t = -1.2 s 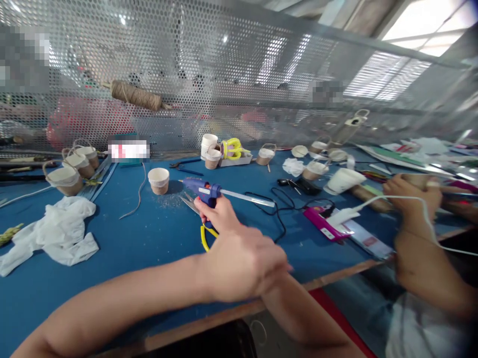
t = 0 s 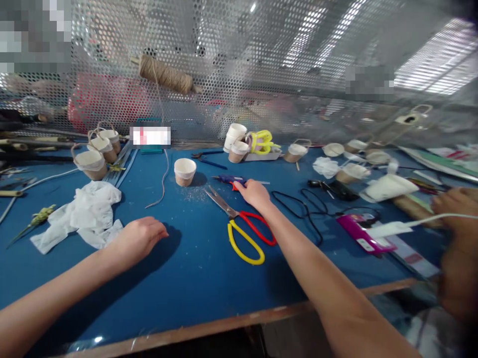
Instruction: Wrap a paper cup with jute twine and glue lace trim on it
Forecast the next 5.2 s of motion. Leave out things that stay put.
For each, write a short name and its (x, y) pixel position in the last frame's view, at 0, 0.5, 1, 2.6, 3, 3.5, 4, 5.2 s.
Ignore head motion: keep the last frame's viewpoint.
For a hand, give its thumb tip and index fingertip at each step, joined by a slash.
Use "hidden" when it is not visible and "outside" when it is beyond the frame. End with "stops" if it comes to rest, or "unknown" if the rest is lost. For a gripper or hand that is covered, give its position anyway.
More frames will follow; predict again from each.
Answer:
scissors with red and yellow handles: (235, 217) (235, 219) (249, 211) (246, 210) (251, 209) stops
left hand: (163, 229)/(163, 238) (173, 231)/(169, 236) (175, 225)/(175, 229) (268, 307)/(250, 256) (216, 235)/(220, 236) (188, 208)/(191, 208) (188, 209)/(191, 210) (177, 192)/(178, 193)
right hand: (236, 183)/(242, 184) (241, 232)/(233, 218) (254, 210)/(248, 199) (254, 222)/(248, 207) (224, 170)/(224, 169) unknown

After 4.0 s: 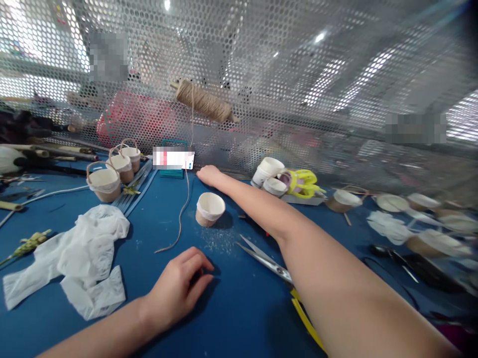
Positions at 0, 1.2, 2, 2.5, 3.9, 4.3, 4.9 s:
thin metal wires: hidden (377, 91) (285, 273) outside hidden outside (276, 227)
left hand: (209, 274)/(212, 275) (199, 248)/(199, 247) (242, 307)/(240, 298) outside/(254, 341) outside/(196, 272) unknown

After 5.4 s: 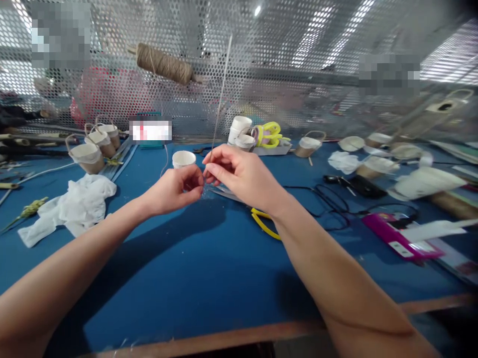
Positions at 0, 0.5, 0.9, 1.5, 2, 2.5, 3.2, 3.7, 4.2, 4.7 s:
thin metal wires: (211, 154) (210, 150) (210, 152) (210, 167) (210, 172) (210, 169) (212, 168) (213, 168) (215, 166) (214, 170)
left hand: (203, 191)/(200, 190) (209, 192)/(203, 194) (208, 191)/(206, 194) (206, 190)/(210, 194) (210, 191)/(210, 199) (218, 188)/(212, 189) (217, 192)/(215, 189) (219, 200)/(218, 197) (202, 170)/(210, 178) (216, 191)/(215, 192)
right hand: (207, 167)/(209, 168) (208, 174)/(205, 173) (211, 171)/(195, 159) (210, 178)/(200, 181) (204, 178)/(205, 183) (206, 178)/(206, 184) (209, 171)/(208, 177) (210, 170)/(210, 177) stops

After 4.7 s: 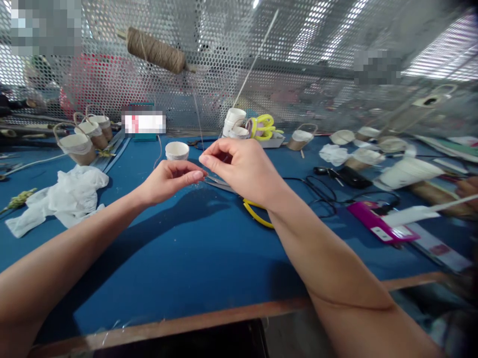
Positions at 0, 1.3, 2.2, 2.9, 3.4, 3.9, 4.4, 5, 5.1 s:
thin metal wires: (205, 156) (206, 156) (208, 154) (216, 155) (217, 146) (210, 158) (213, 169) (213, 184) (213, 185)
left hand: (207, 177)/(206, 179) (213, 182)/(209, 186) (210, 173)/(207, 175) (224, 170)/(211, 178) (215, 171)/(199, 167) (189, 169)/(193, 171) (199, 185)/(200, 190) (212, 192)/(206, 191) (212, 191)/(208, 191)
right hand: (202, 158)/(203, 166) (203, 157)/(205, 165) (203, 156)/(204, 163) (208, 151)/(210, 155) (212, 135)/(217, 142) (204, 151)/(207, 157) (212, 164)/(211, 168) (216, 175)/(217, 176) (217, 174)/(216, 175)

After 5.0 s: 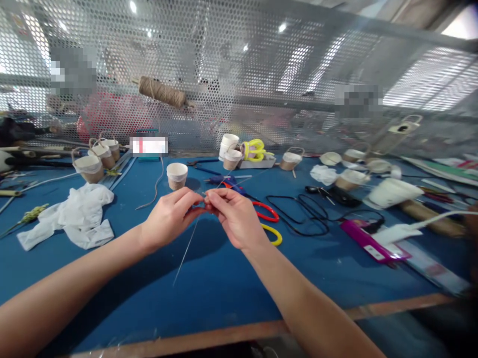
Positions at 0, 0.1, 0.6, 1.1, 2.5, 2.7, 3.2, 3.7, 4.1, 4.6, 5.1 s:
left hand: (205, 208)/(201, 208) (206, 208)/(203, 207) (205, 200)/(201, 207) (200, 200)/(198, 205) (205, 210)/(206, 203) (203, 198)/(202, 204) stops

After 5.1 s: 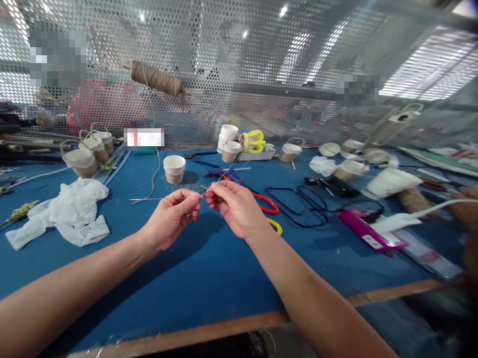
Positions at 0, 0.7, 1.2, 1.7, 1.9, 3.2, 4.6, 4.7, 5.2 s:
thin metal wires: (205, 193) (203, 193) (204, 196) (205, 195) (205, 195) (219, 184) (213, 189) (208, 191) (203, 191)
left hand: (202, 194)/(197, 201) (202, 195)/(197, 201) (198, 205)/(203, 212) (204, 199)/(200, 206) (206, 194)/(201, 203) (200, 201)/(198, 210) (198, 203)/(208, 194) (198, 200)/(201, 197) (202, 191)/(199, 201)
right hand: (210, 183)/(213, 190) (209, 183)/(212, 189) (201, 192)/(207, 201) (206, 188)/(211, 191) (207, 186)/(211, 191) (222, 175)/(227, 180) (216, 179)/(222, 184) (213, 182)/(218, 188) (208, 183)/(215, 187)

